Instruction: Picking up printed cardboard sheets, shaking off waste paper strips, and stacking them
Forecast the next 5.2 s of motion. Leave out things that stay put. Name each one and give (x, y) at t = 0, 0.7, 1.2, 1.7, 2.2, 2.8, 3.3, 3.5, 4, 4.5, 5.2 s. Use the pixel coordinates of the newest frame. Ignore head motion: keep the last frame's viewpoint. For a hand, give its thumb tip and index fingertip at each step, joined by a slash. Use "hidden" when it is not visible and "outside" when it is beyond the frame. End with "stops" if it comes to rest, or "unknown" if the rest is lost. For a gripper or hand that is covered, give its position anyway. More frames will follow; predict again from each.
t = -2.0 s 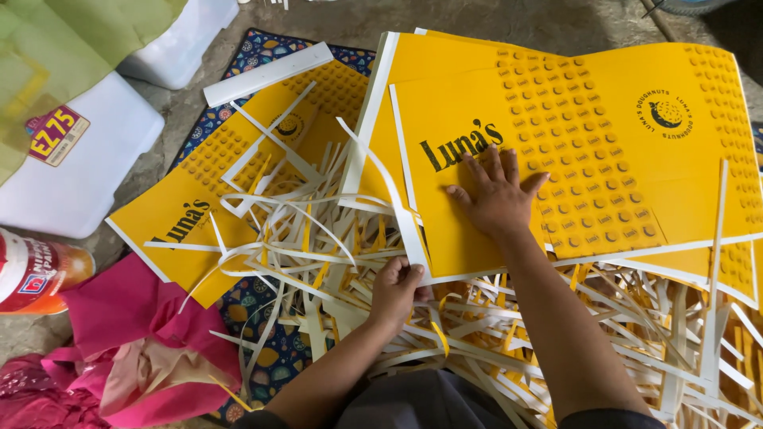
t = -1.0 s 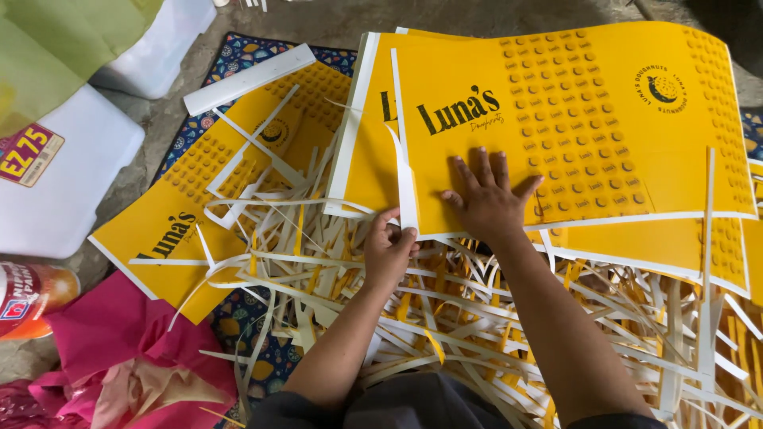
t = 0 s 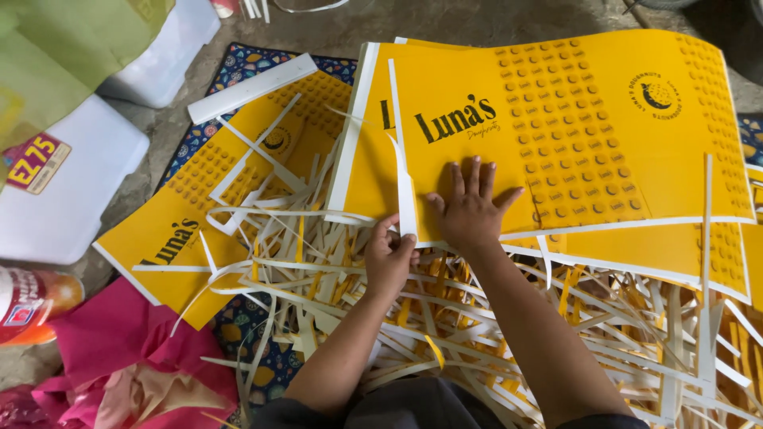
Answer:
yellow printed Luna's cardboard sheet: (570, 136) (567, 136) (567, 138) (550, 141) (557, 133) (557, 137) (558, 140) (562, 139) (515, 83) (516, 88) (514, 90)
white waste edge strip: (407, 198) (405, 199) (406, 200) (379, 173) (400, 203) (396, 211) (396, 215) (396, 213) (420, 217) stops
left hand: (410, 236)/(398, 217) (409, 238)/(399, 218) (409, 239)/(397, 218) (448, 205)/(442, 178) (502, 219)/(501, 177) (493, 231)/(495, 186) (495, 230)/(496, 187) (500, 224)/(499, 183) (513, 174)/(491, 139) stops
right hand: (434, 189)/(455, 163) (432, 189)/(454, 163) (433, 191)/(453, 165) (434, 277)/(425, 290) (430, 262)/(422, 276) (493, 256)/(479, 270) (477, 253)/(466, 266) (443, 255)/(437, 270) (458, 246)/(450, 264) (468, 256)/(455, 270) (468, 256)/(457, 270)

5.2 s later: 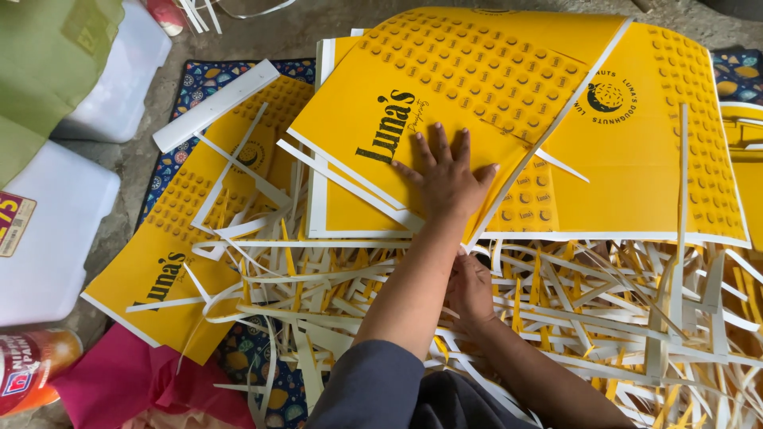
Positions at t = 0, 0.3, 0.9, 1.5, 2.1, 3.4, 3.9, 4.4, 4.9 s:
yellow printed Luna's cardboard sheet: (479, 72) (482, 75) (471, 56) (473, 61) (471, 61) (460, 76) stops
white waste edge strip: (408, 219) (399, 216) (438, 221) (439, 224) (440, 224) (435, 258) (373, 238) stops
left hand: (491, 163)/(462, 130) (480, 194)/(480, 159) (481, 217)/(479, 151) (481, 223)/(480, 151) (481, 223)/(481, 151) (482, 234)/(472, 176) stops
right hand: (460, 248)/(450, 264) (458, 244)/(449, 256) (464, 229)/(450, 237) (467, 230)/(454, 237) (465, 232)/(455, 241) (489, 266)/(494, 263) (465, 246)/(462, 255) (448, 261)/(448, 268) (466, 249)/(467, 257)

